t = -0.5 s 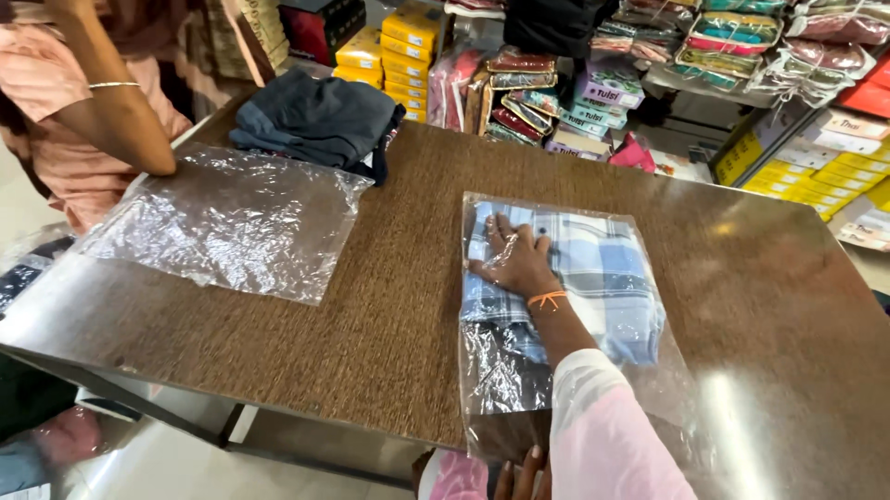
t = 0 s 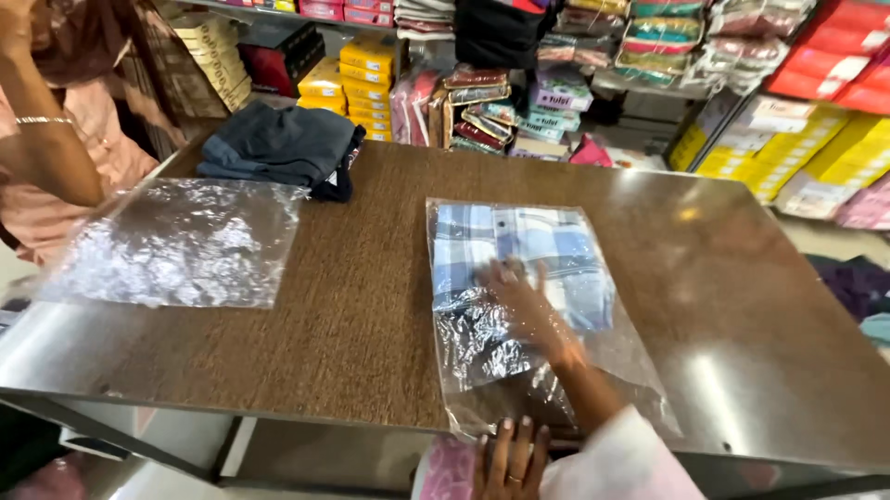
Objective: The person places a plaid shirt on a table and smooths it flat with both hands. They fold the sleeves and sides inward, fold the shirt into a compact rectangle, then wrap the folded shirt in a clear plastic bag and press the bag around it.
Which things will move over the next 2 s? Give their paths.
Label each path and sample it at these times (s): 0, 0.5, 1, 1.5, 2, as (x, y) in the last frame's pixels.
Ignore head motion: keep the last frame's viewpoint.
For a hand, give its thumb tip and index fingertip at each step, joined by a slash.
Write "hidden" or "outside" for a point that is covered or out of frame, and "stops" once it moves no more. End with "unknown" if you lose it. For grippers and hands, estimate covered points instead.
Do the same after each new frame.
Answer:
blue and white plaid shirt: (520, 271) (511, 264) (537, 296) (551, 299) (564, 364)
clear plastic bag: (534, 317) (523, 316) (545, 344) (566, 348) (574, 379)
left hand: (535, 455)/(538, 431) (535, 464)/(539, 424) outside/(531, 496) (476, 433)/(477, 418) (465, 402)/(435, 361)
right hand: (503, 316)/(476, 269) (549, 326)/(527, 282) (722, 491)/(696, 458) (674, 441)/(675, 416) (690, 433)/(749, 410)

